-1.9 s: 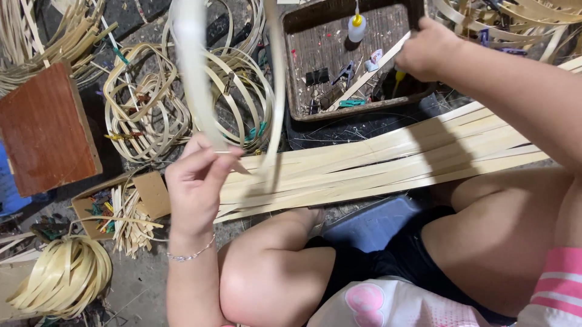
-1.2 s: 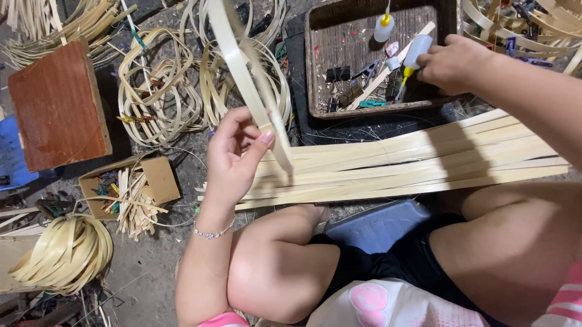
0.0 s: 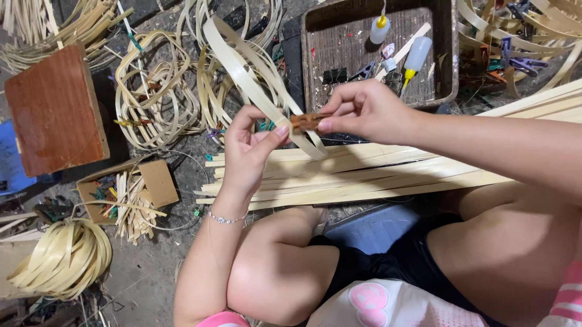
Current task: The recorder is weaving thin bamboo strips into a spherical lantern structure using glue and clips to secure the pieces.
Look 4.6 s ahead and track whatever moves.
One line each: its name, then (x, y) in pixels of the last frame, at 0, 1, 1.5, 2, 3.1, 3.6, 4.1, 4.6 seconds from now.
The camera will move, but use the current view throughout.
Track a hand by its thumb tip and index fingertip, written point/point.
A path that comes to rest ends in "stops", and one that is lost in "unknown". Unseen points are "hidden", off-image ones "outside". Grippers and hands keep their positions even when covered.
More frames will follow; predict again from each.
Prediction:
bamboo strip hoop: (262, 86) (261, 76) (268, 79) (271, 86) (278, 79) (273, 86) (270, 77) (263, 55)
glue bottle with yellow nozzle: (379, 29) (379, 28) (326, 49) (347, 80) (328, 96) (365, 35) (364, 45) (364, 45)
brown clothespin: (307, 122) (308, 131) (307, 134) (310, 136) (314, 138) (309, 135) stops
left hand: (282, 129)/(273, 118) (291, 133)/(282, 107) (290, 128)/(276, 97) (293, 128)/(277, 97) (297, 128)/(284, 97) (291, 127)/(278, 97) (291, 127)/(278, 97) (299, 130)/(287, 103)
right hand: (326, 126)/(323, 120) (367, 43)/(384, 20) (338, 67)/(327, 40) (348, 86)/(354, 66) (333, 101)/(344, 79) (367, 50)/(366, 27) (385, 59)/(389, 54) (364, 91)/(364, 77)

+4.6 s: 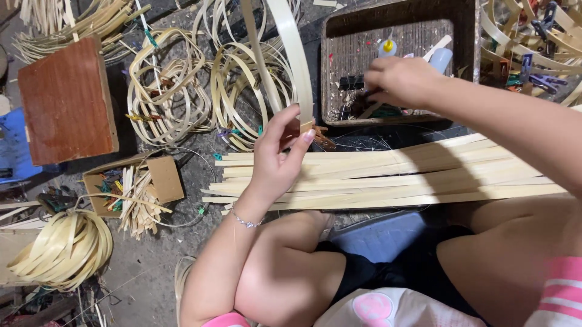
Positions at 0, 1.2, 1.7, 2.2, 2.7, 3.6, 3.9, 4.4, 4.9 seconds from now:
bamboo strip hoop: (280, 59) (305, 70) (290, 54) (239, 126) (243, 132) (292, 141) (305, 158) (299, 155) (124, 124)
brown clothespin: (321, 137) (333, 147) (332, 145) (331, 143) (330, 142) (333, 187) (326, 174) (322, 167) hidden
blue-purple clothespin: hidden (332, 108) (317, 131) (331, 143) (347, 156) (307, 210) (289, 198) (295, 193) (218, 138)
left hand: (310, 136)/(300, 108) (316, 136)/(309, 113) (306, 139)/(306, 130) (300, 161)/(297, 121) (169, 145)/(191, 147) (228, 130)/(234, 126) (259, 147)/(262, 147) (256, 147)/(259, 147) (94, 141)/(102, 125)
right hand: (375, 100)/(375, 86) (340, 120)/(332, 95) (361, 46)/(332, 44) (339, 142)/(329, 136) (351, 150)/(324, 131) (350, 200)/(330, 176) (338, 183)/(318, 160) (332, 155)/(320, 149) (399, 105)/(397, 79)

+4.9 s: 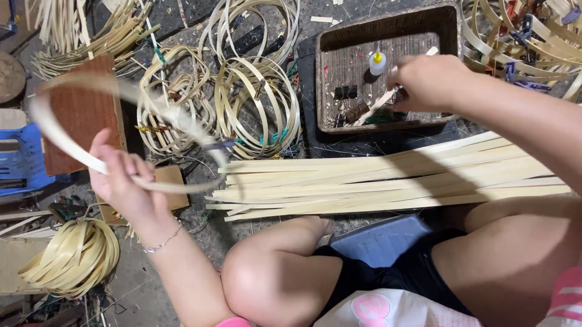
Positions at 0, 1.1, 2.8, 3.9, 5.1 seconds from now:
bamboo strip hoop: (127, 134) (243, 87) (241, 92) stops
bamboo strip hoop: hidden (499, 128) (268, 113) (312, 176) (318, 175)
blue-purple clothespin: (218, 147) (223, 117) stops
left hand: (98, 151)/(107, 136) (271, 148)/(268, 129) (93, 162)/(105, 153) (98, 151)/(158, 128) (286, 163)/(286, 180)
right hand: (394, 113)/(391, 88) (405, 158)/(404, 156) unknown

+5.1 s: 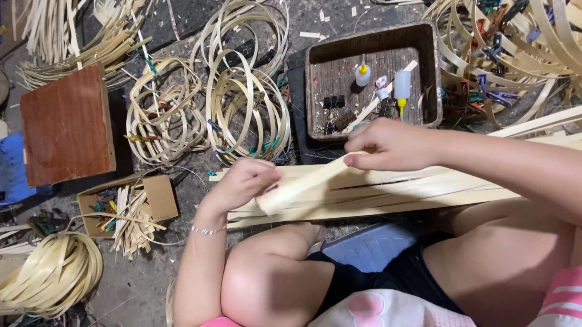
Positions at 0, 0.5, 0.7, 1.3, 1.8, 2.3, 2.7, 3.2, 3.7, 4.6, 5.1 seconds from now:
bamboo strip hoop: (307, 183) (329, 167) (330, 164) (340, 173) (350, 167) (351, 166) (351, 166) (352, 166) (330, 180) (257, 110) (269, 122)
teal clothespin: (360, 126) (360, 126) (360, 126) (360, 126) (360, 126) (360, 126) (360, 126) (360, 126) hidden hidden (317, 149)
left hand: (276, 172)/(276, 188) (300, 179)/(311, 168) (298, 178)/(309, 163) (328, 199)/(332, 206) (327, 205)/(336, 206) (328, 204)/(333, 209) (327, 204)/(333, 207) (325, 203)/(330, 207) (312, 203)/(318, 205) (272, 158)/(267, 144) (286, 152)/(281, 138)
right hand: (347, 164)/(367, 166) (355, 154)/(372, 148) (358, 152)/(379, 144) (342, 205)/(341, 183) (340, 204)/(342, 191) (349, 206)/(337, 190) (347, 203)/(338, 190) (346, 202)/(337, 191) (345, 188)/(335, 164) (370, 135)/(368, 131) (333, 156)/(320, 139)

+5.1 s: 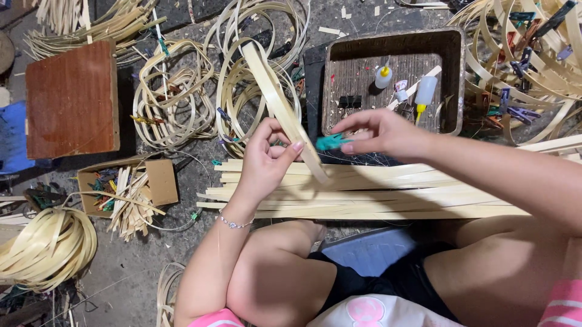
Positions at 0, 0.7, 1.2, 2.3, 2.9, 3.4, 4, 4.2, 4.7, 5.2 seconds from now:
bamboo strip hoop: (284, 111) (301, 114) (289, 111) (300, 114) (302, 113) (307, 112) (308, 110) (310, 111) (314, 112) (319, 111)
glue bottle with yellow nozzle: (383, 76) (383, 76) (383, 76) (383, 76) (383, 76) (383, 76) (360, 89) (344, 117) (342, 123) (341, 126)
teal clothespin: (331, 143) (331, 183) (328, 148) (331, 162) (332, 159) (333, 154) (332, 153) (334, 154) (337, 160) (337, 163)
left hand: (299, 143)/(294, 129) (314, 154)/(311, 139) (306, 148)/(301, 134) (312, 159)/(308, 154) (313, 156)/(308, 147) (319, 149)/(315, 122) (320, 146)/(318, 116) (322, 147)/(321, 117) (323, 152)/(316, 114) (325, 155)/(327, 125)
right hand: (346, 151)/(332, 133) (349, 189)/(327, 177) (342, 160)/(340, 150) (339, 176)/(337, 162) (335, 172)/(335, 159) (367, 107)/(374, 103) (358, 83)/(362, 81) (340, 121)/(343, 112) (331, 147)/(330, 129) (330, 148)/(326, 131)

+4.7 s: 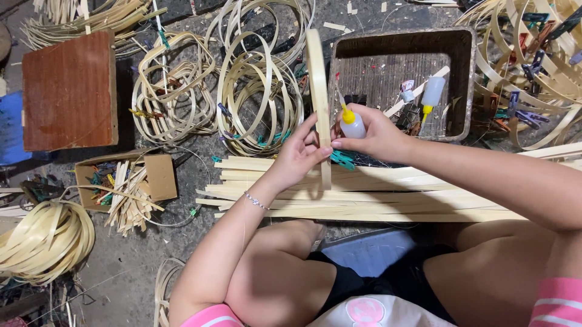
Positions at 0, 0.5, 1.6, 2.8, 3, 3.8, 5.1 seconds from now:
bamboo strip hoop: (320, 109) (326, 108) (313, 107) (314, 108) (314, 107) (306, 100) (295, 73)
glue bottle with yellow nozzle: (352, 124) (351, 127) (382, 102) (378, 112) (380, 112) (392, 83) hidden
teal clothespin: (342, 160) (341, 163) (335, 149) (336, 150) (336, 150) (329, 154) (331, 155)
left hand: (327, 151)/(322, 111) (329, 154)/(332, 123) (324, 141)/(319, 110) (324, 142)/(321, 112) (324, 142)/(321, 112) (314, 145)/(309, 111) (320, 154)/(318, 124)
right hand: (336, 146)/(336, 127) (334, 148)/(331, 129) (372, 107)/(378, 99) (362, 121)/(370, 109) (363, 120)/(370, 108) (388, 93)/(392, 75) (378, 121)/(380, 96)

